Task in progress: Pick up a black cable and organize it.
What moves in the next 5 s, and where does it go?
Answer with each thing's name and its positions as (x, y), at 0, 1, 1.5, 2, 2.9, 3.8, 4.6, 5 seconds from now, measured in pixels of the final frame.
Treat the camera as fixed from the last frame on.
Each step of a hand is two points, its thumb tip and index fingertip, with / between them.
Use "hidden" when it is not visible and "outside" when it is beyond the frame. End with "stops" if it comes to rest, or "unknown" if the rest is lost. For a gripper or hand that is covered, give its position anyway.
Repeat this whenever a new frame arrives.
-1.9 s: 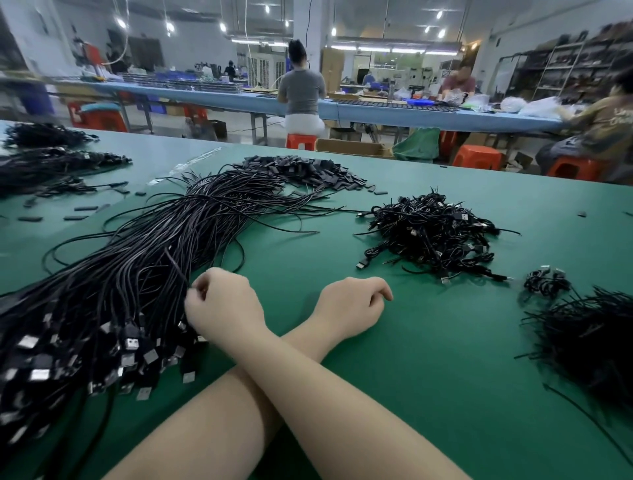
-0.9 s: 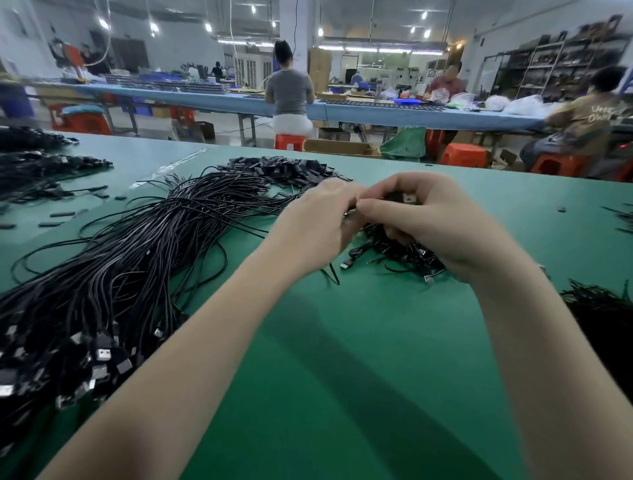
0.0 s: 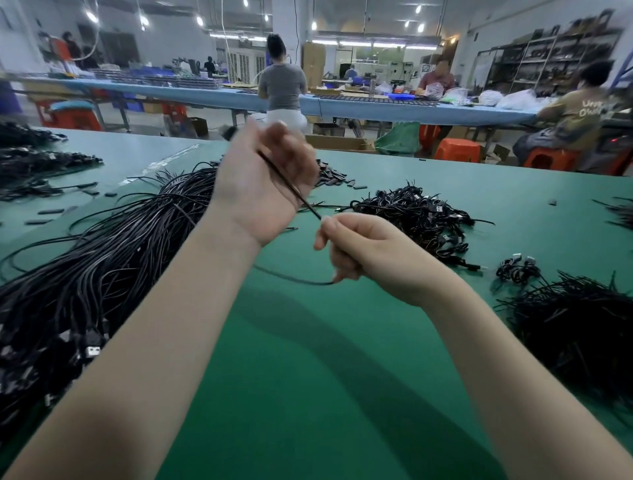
black USB cable: (318, 218) (427, 144) (362, 169) (298, 241) (327, 192) (347, 230) (358, 256) (388, 286)
left hand: (269, 114)/(290, 129) (256, 89)/(303, 131) (335, 163)/(369, 211) (356, 228)/(345, 280) (321, 144)/(369, 168) (346, 177)/(355, 202) (362, 245)/(363, 250) (376, 290)/(373, 286)
right hand: (319, 221)/(315, 250) (461, 143)/(470, 153) (375, 161)/(367, 198) (371, 199)/(375, 235) (343, 206)/(333, 229) (354, 220)/(342, 226) (357, 256)/(361, 271) (382, 288)/(382, 304)

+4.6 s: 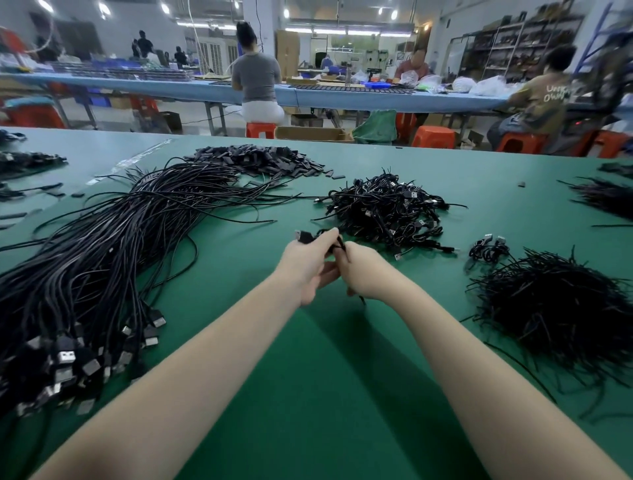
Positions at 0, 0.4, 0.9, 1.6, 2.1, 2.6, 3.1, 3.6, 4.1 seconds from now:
black USB cable: (336, 244) (367, 273) (341, 251) (334, 249) (343, 261) (370, 265) (334, 245) (334, 240) (349, 249)
black twist tie: hidden hidden hidden (361, 252) (364, 255) (367, 258) (341, 254) hidden hidden
left hand: (339, 234)/(342, 239) (355, 277)/(353, 273) (338, 259)/(326, 278) (340, 260)/(326, 274) (328, 275)/(337, 261) (367, 274)/(357, 281) (337, 248)/(337, 248) (339, 242)/(339, 255) (337, 238)/(353, 244)
right hand: (335, 245)/(341, 260) (361, 275)/(362, 290) (451, 311)/(443, 285) (368, 256)/(372, 253) (337, 263)/(341, 261) (368, 261)/(376, 255) (341, 256)/(344, 261) (346, 255)/(348, 262) (363, 249)/(366, 256)

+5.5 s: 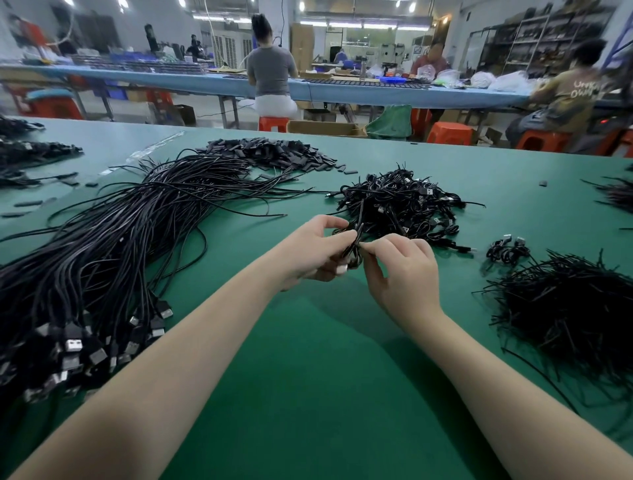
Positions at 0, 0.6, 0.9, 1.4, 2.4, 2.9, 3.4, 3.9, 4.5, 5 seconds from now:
black USB cable: (354, 249) (360, 244) (358, 248) (369, 241) (439, 194) hidden hidden hidden hidden hidden
black USB cable: hidden hidden hidden hidden hidden hidden hidden (417, 262) (370, 248) (372, 200)
black twist tie: (359, 244) (366, 239) (363, 239) (374, 241) hidden hidden hidden hidden hidden hidden
left hand: (355, 231)/(351, 228) (363, 243)/(363, 241) (359, 232)/(358, 228) (370, 256)/(376, 240) (222, 180)/(235, 180) (92, 240)/(79, 250) (318, 87)/(311, 101) (346, 199)/(334, 204) (315, 123)/(351, 149) (374, 182)/(385, 235)
right hand: (371, 241)/(369, 250) (377, 243)/(375, 246) (376, 241)/(373, 246) (383, 244)/(379, 245) (418, 227)/(432, 190) (378, 267)/(375, 261) (367, 229)/(390, 189) (384, 211)/(377, 217) (354, 223)/(328, 244) (385, 183)/(380, 211)

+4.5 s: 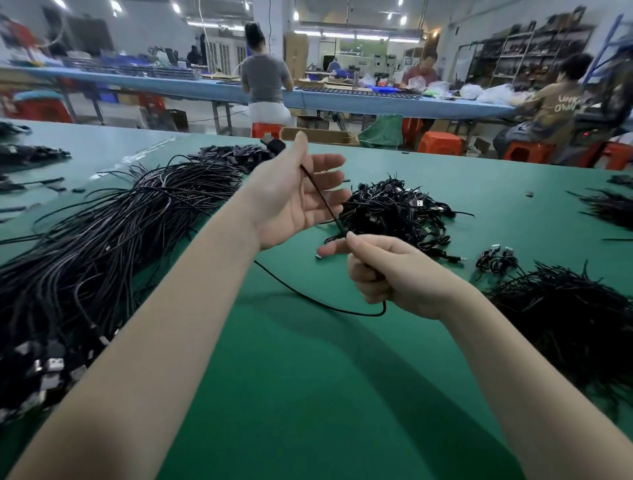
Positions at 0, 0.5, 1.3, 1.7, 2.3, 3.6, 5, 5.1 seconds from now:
black USB cable: (361, 259) (363, 212) (317, 184) (326, 253) (343, 215) (357, 231) (372, 261) (371, 265)
left hand: (307, 135)/(343, 161) (365, 194)/(376, 246) (307, 113)/(357, 136) (363, 218)/(370, 256) (355, 169)/(359, 188) (367, 198)/(369, 222) (346, 259)/(351, 243) (340, 267)/(343, 261)
right hand: (346, 235)/(320, 255) (376, 195)/(371, 224) (338, 227)/(318, 234) (374, 197)/(378, 228) (358, 217)/(345, 227) (331, 241)/(340, 244) (366, 266)/(384, 271) (363, 268)/(384, 269)

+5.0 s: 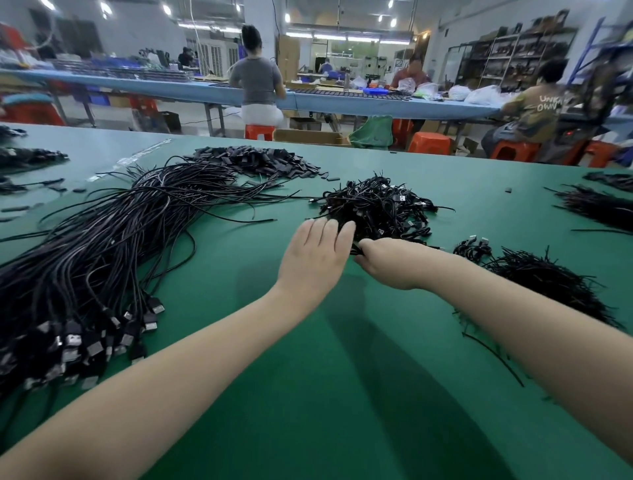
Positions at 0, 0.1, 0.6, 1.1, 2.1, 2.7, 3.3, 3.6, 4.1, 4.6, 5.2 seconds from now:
black USB cable: (356, 249) (355, 253) (372, 263) (338, 256) (342, 267) (367, 272) (324, 242) (330, 244) (327, 254) (331, 245) (337, 228)
black twist tie: hidden hidden hidden hidden hidden (358, 265) (333, 257) (334, 257) (336, 245) (338, 232) (343, 228)
left hand: (332, 247)/(338, 234) (327, 255)/(330, 250) (366, 266)/(360, 273) (333, 262)/(319, 281) (350, 269)/(345, 275) (355, 275)/(339, 280) (326, 249)/(328, 256) (331, 252)/(330, 259) (335, 245)/(330, 265) (320, 237)/(350, 221) (341, 220)/(338, 222)
right hand: (351, 254)/(368, 259) (348, 256)/(367, 256) (387, 252)/(393, 258) (467, 297)/(472, 286) (340, 257)/(338, 254) (357, 259)/(364, 244) (333, 247)/(333, 253) (331, 258)/(331, 267) (348, 254)/(351, 258) (344, 237)/(342, 238) (355, 228)/(354, 230)

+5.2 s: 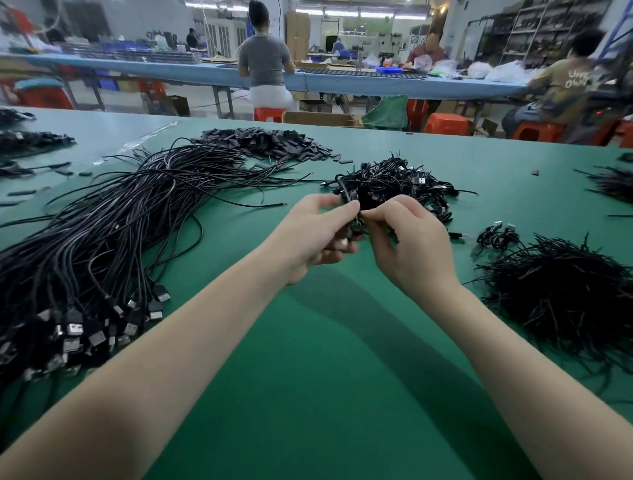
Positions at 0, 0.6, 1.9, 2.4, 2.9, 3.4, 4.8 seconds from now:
black USB cable: (353, 213) (350, 204) (391, 178) hidden hidden hidden hidden
black USB cable: hidden hidden hidden hidden hidden (41, 230) (452, 282)
left hand: (358, 203)/(354, 206) (356, 201)/(349, 208) (314, 227)/(320, 226) (125, 218)/(121, 212) (95, 226)/(90, 231) (86, 151)/(85, 162) (321, 189)/(314, 185)
right hand: (374, 212)/(372, 215) (370, 210)/(368, 213) (401, 171)/(395, 174) (349, 260)/(351, 248) (351, 258)/(348, 250) (350, 257)/(348, 250) (383, 197)/(372, 216)

